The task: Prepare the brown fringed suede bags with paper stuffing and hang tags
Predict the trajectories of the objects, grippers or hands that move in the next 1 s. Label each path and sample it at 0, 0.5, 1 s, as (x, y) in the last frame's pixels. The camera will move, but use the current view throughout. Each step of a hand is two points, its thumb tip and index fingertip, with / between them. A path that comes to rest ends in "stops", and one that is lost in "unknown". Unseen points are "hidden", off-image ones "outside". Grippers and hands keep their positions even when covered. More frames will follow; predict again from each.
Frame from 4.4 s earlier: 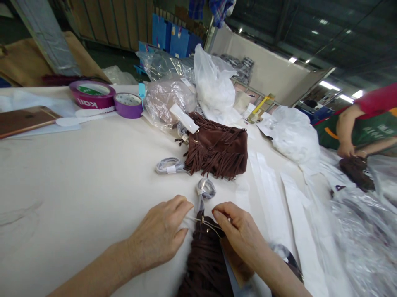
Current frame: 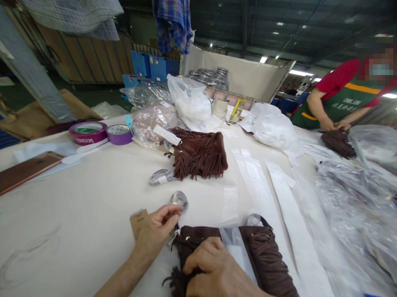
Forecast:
brown fringed suede bag: (233, 262) (233, 259) (223, 250)
left hand: (177, 215)/(179, 210) (179, 206)/(174, 208) (189, 214)/(187, 211)
right hand: (187, 289)/(194, 290) (180, 259)/(181, 265) (207, 251)/(210, 241)

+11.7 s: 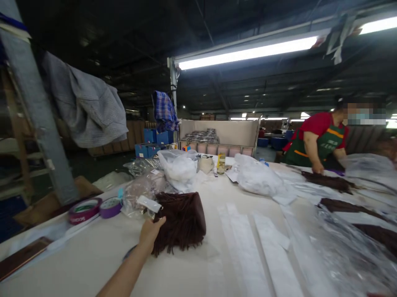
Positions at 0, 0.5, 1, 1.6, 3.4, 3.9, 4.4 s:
brown fringed suede bag: (179, 219) (150, 257) hidden outside hidden hidden hidden

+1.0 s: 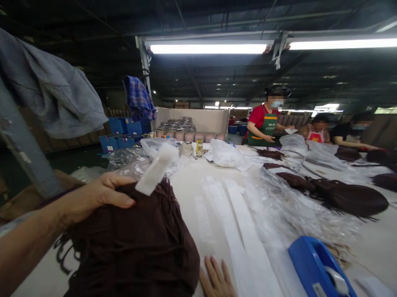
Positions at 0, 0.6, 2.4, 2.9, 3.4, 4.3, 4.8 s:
brown fringed suede bag: (133, 246) outside hidden hidden outside outside outside
left hand: (135, 208)/(147, 198) (149, 280)/(158, 272) unknown

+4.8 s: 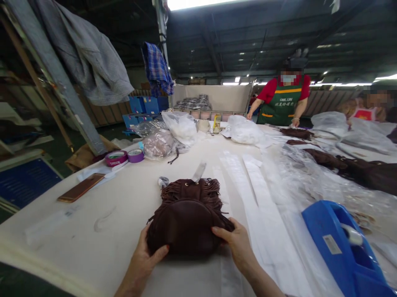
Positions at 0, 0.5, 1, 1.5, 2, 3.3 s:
left hand: (165, 238)/(153, 221) (175, 229)/(163, 212) (166, 229)/(163, 216) (161, 222)/(159, 219) (162, 226)/(152, 231) (184, 235)/(198, 229)
right hand: (213, 227)/(218, 225) (214, 221)/(222, 223) (215, 224)/(216, 223) (216, 222)/(221, 223) (217, 226)/(217, 218) (227, 236)/(219, 235)

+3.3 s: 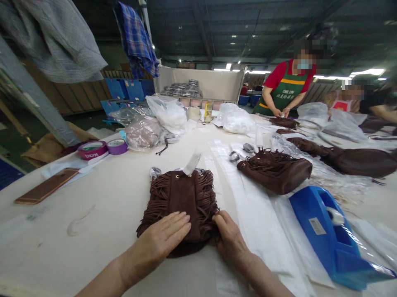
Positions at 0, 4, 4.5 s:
brown fringed suede bag: (181, 210) (175, 217) (174, 218)
left hand: (176, 233)/(192, 226) (129, 243)/(137, 239) (124, 244)/(134, 244)
right hand: (222, 230)/(214, 229) (188, 243)/(172, 236) (185, 250)/(176, 240)

